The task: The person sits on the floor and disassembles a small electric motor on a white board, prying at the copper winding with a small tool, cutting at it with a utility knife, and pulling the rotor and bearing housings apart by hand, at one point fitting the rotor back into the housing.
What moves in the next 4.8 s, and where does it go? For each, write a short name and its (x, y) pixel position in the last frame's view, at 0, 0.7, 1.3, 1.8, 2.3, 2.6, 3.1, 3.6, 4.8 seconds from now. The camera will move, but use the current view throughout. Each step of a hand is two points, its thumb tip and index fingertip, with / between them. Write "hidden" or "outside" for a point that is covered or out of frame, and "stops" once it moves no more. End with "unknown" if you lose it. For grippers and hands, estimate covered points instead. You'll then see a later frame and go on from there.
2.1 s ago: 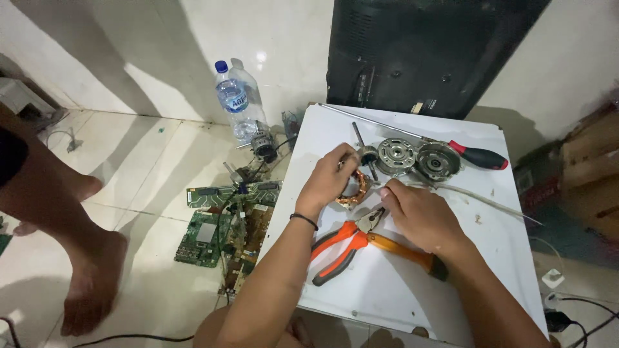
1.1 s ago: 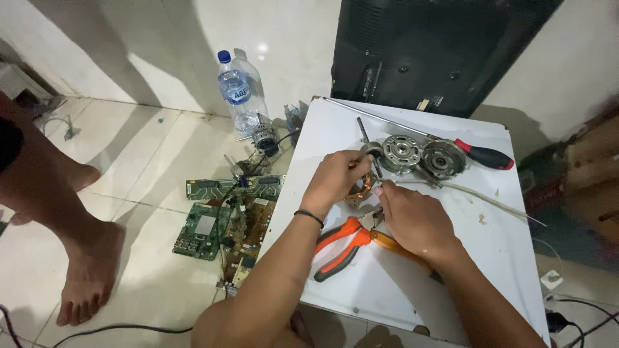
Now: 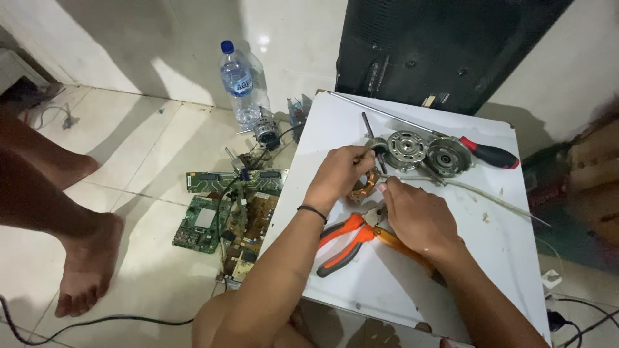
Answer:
left hand: (374, 156)/(368, 159) (373, 158)/(368, 160) (373, 157)/(365, 162) (373, 155)/(367, 161) (379, 154)/(373, 161) (374, 158)/(372, 156) (377, 160)/(374, 159) (380, 169)/(379, 162) (379, 176)/(372, 172)
right hand: (384, 190)/(393, 192) (383, 192)/(392, 195) (384, 193)/(390, 194) (392, 186)/(400, 191) (397, 179)/(407, 178) (396, 180)/(405, 176) (393, 183)/(401, 181) (400, 177)/(407, 182) (392, 189)/(400, 189)

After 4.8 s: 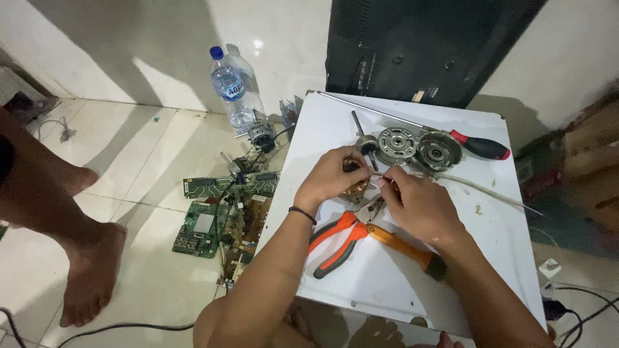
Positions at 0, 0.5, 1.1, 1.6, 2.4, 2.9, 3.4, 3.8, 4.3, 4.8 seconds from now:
left hand: (370, 173)/(363, 170) (365, 171)/(360, 171) (365, 173)/(360, 170) (364, 174)/(359, 170) (364, 172)/(360, 170) (366, 172)/(360, 171) (376, 174)/(364, 169) (359, 199)/(359, 166) (369, 186)/(369, 161) (367, 165)/(367, 161)
right hand: (383, 185)/(391, 185) (377, 184)/(385, 191) (375, 186)/(383, 195) (374, 189)/(377, 194) (375, 190)/(377, 194) (375, 188)/(378, 192) (396, 172)/(403, 181) (394, 173)/(397, 182) (387, 181)/(393, 184) (381, 181)/(389, 188)

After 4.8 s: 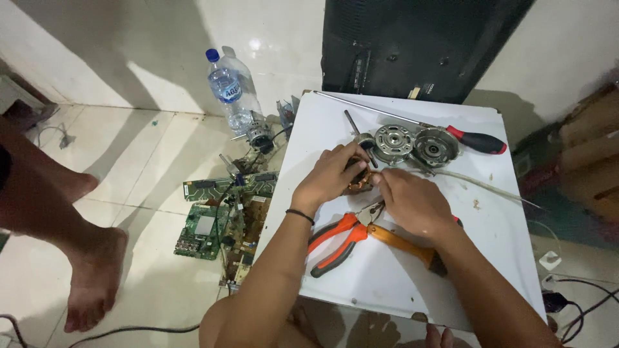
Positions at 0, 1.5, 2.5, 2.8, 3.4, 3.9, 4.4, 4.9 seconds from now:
motor stator with copper windings: (358, 177) (355, 178) (350, 185) (347, 186) stops
left hand: (364, 163)/(364, 159) (362, 160)/(358, 161) (364, 173)/(361, 170) (363, 177)/(360, 171) (364, 179)/(361, 174) stops

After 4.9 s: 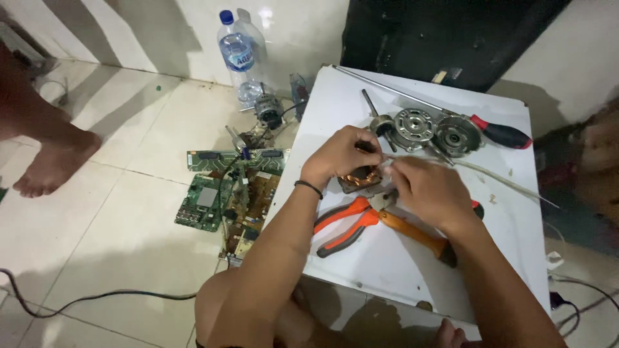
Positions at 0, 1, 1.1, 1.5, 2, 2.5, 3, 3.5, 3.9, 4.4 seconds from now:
motor stator with copper windings: (360, 170) (360, 167) (359, 172) (360, 172) (359, 167) (361, 170) (362, 169) (362, 171) (291, 186) (190, 223)
small screwdriver with red and black handle: (389, 159) (392, 156) (389, 162) (390, 162) (394, 157) (394, 161) (398, 157) (393, 165) (329, 159) (213, 194)
left hand: (379, 161)/(376, 156) (380, 161)/(378, 157) (381, 160)/(379, 157) (381, 160)/(378, 157) (381, 161)/(378, 158) (382, 159)/(379, 156) (381, 161)/(379, 158) (382, 160)/(379, 158) (301, 170)/(302, 168) (213, 234)/(198, 193)
right hand: (389, 169)/(396, 168) (391, 170)/(400, 172) (390, 172)/(398, 172) (391, 173)/(400, 173) (395, 171)/(402, 171) (400, 172)/(402, 172) (400, 169)/(404, 169) (400, 173)/(401, 174) (332, 161)/(338, 159) (228, 200)/(222, 184)

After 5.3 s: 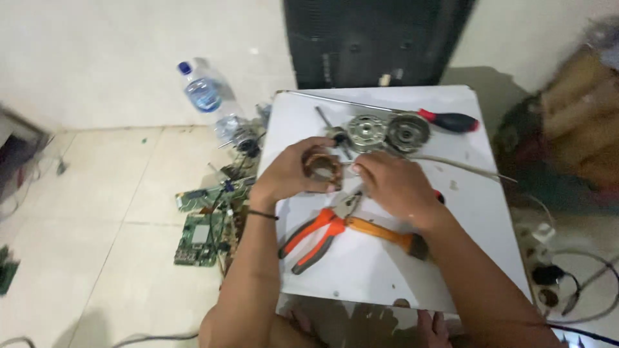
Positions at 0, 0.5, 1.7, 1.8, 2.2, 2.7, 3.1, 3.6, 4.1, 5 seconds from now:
motor stator with copper windings: (322, 170) (348, 176) (353, 177) (354, 177) (354, 177) (354, 177) (355, 177) (359, 161) (360, 166) (359, 175)
small screwdriver with red and black handle: (352, 164) (377, 168) (376, 167) (379, 167) (378, 164) (377, 165) (387, 163) (395, 164) (375, 164) (374, 167)
left hand: (332, 191)/(333, 146) (355, 163)/(360, 158) (370, 155)/(360, 156) (371, 155)/(361, 157) (370, 155)/(360, 156) (369, 154)/(359, 155) (370, 154)/(360, 156) (369, 170)/(370, 153) (359, 144)/(369, 153) (363, 147)/(372, 157)
right hand: (359, 172)/(359, 166) (381, 173)/(390, 174) (379, 175)/(387, 179) (383, 170)/(392, 175) (385, 169)/(394, 173) (381, 172)/(390, 176) (392, 161)/(400, 167) (400, 155)/(407, 158) (376, 173)/(385, 177) (371, 173)/(382, 181)

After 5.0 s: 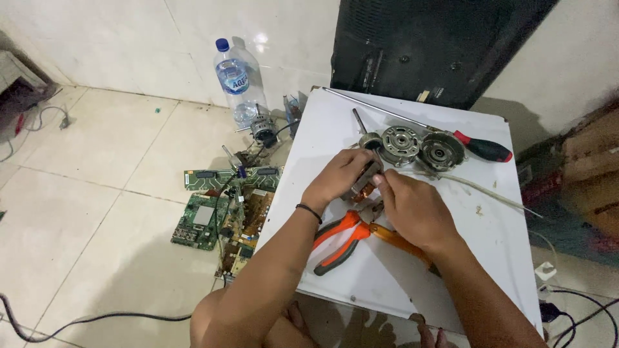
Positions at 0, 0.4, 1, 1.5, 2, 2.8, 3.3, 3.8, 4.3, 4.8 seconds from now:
small screwdriver with red and black handle: (379, 175) hidden hidden hidden hidden (388, 171) (391, 169) (387, 168) (383, 162) (383, 163)
left hand: (368, 154)/(377, 165) (370, 154)/(377, 167) (370, 156)/(379, 163) (369, 155)/(377, 165) (369, 156)/(379, 165) (365, 150)/(373, 159) (358, 143)/(369, 158) stops
right hand: (376, 181)/(387, 189) (377, 179)/(387, 190) (381, 179)/(386, 191) (382, 177)/(390, 190) (381, 177)/(389, 188) (398, 173)/(404, 178) (395, 174)/(403, 184) (388, 175)/(394, 172) (381, 175)/(388, 181) (382, 175)/(393, 181)

